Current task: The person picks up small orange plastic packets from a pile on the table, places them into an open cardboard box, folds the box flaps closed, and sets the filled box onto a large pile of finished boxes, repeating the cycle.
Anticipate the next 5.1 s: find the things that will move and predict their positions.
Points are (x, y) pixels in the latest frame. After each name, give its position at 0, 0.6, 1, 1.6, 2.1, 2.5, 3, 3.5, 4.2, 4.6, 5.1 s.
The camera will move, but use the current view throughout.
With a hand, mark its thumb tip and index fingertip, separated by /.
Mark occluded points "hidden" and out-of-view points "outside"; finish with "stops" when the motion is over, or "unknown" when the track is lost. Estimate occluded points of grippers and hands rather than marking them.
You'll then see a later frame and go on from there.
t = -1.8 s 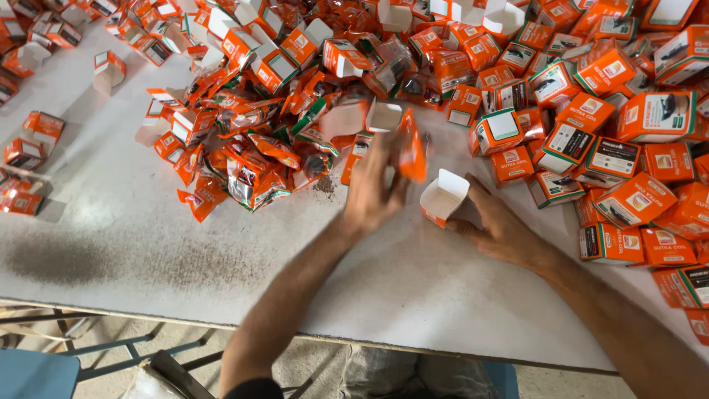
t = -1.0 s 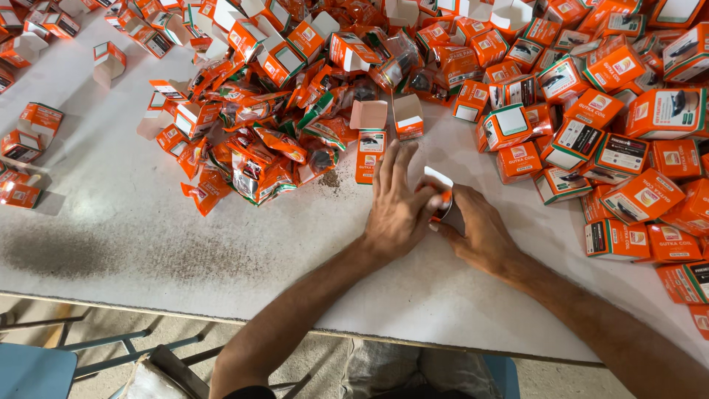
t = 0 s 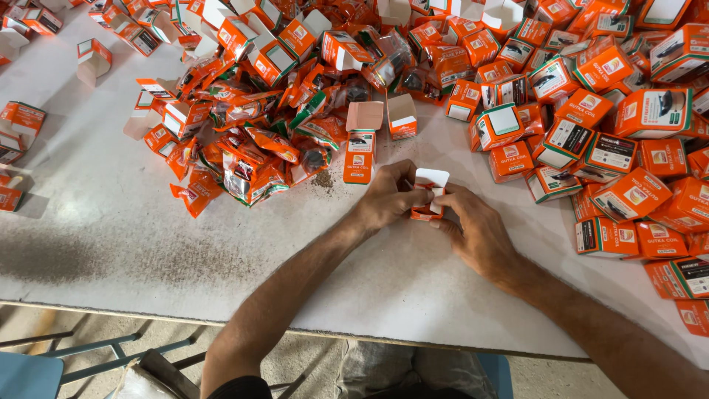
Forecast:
small orange cardboard box: (428, 199) (429, 204) (426, 204) (579, 111) (579, 111) (579, 111) (579, 111) (579, 111) (579, 111) (579, 111) hidden
small orange cardboard box: (359, 155) (359, 155) (359, 155) (410, 212) (421, 206) (427, 204) (423, 201) (417, 202) (424, 209) (425, 208) (558, 99)
orange plastic packet: (310, 160) (310, 160) (310, 160) (310, 160) (358, 193) (426, 213) (420, 205) (413, 205) hidden hidden hidden
left hand: (431, 195)/(424, 188) (425, 221)/(430, 204) (420, 227)/(426, 211) (372, 203)/(375, 185) (349, 201)/(353, 182) (416, 226)/(425, 204) (423, 206)/(403, 176) (404, 207)/(420, 192) (421, 222)/(427, 195) (424, 229)/(424, 215) (399, 149)/(419, 118)
right hand: (434, 222)/(439, 198) (435, 220)/(447, 190) (442, 221)/(439, 208) (419, 231)/(415, 186) (421, 233)/(430, 200) (431, 234)/(433, 199) (423, 232)/(431, 199) (432, 226)/(429, 198) (429, 227)/(440, 197) (429, 230)/(438, 199) (508, 155)/(531, 129)

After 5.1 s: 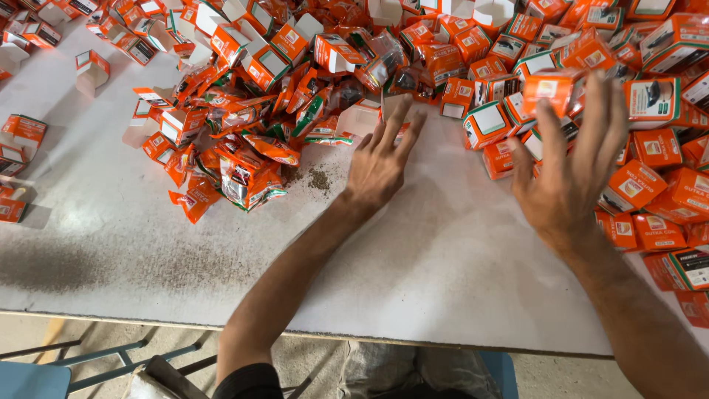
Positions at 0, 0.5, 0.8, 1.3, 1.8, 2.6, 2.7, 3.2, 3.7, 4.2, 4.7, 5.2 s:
small orange cardboard box: (551, 93) (573, 83) stops
small orange cardboard box: (398, 115) (425, 206) (424, 207) (421, 209) (426, 207) (428, 209) (426, 206) (421, 205) (422, 207) (425, 213) (462, 179) (597, 117)
small orange cardboard box: (358, 120) (358, 120) (358, 120) (358, 120) (358, 120) (358, 120) (358, 120) (358, 120) (358, 120) (358, 120) (358, 120) (427, 202)
orange plastic packet: (271, 150) (271, 150) (274, 141) (369, 203) (420, 213) (423, 209) (422, 206) (415, 203) (417, 211) hidden hidden hidden
left hand: (395, 149)/(413, 117) (358, 205)/(358, 179) (299, 148)/(289, 128) (366, 214)/(373, 183) (430, 225)/(422, 198) (418, 216)/(423, 200) (418, 212)/(419, 196) (417, 208)/(427, 188) (425, 204)/(429, 193) (423, 227)/(425, 213) (406, 221)/(404, 198) (403, 186)/(410, 176)
right hand: (502, 151)/(524, 124) (423, 235)/(430, 187) (421, 233)/(428, 188) (419, 237)/(426, 201) (425, 237)/(428, 199) (418, 237)/(430, 197) (421, 235)/(431, 194) (435, 231)/(427, 193) (429, 231)/(434, 211) (429, 230)/(437, 203) (475, 198)/(480, 179) (431, 216)/(436, 176)

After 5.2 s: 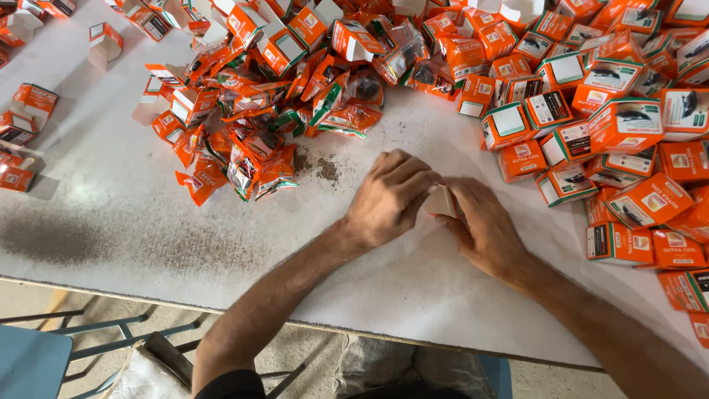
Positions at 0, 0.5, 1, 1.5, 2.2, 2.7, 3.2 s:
orange plastic packet: (348, 120) (367, 144) (440, 217) (444, 209) (433, 209) hidden hidden
left hand: (415, 183)/(423, 173) (362, 163)/(368, 137) (430, 226)/(435, 212) (442, 203)/(438, 187) (422, 194)/(432, 196) (430, 228)/(442, 202) (431, 236)/(435, 222)
right hand: (440, 216)/(449, 175) (435, 225)/(446, 184) (441, 235)/(447, 202) (436, 232)/(447, 196) (442, 232)/(440, 205) (444, 232)/(458, 201) (441, 232)/(446, 209)

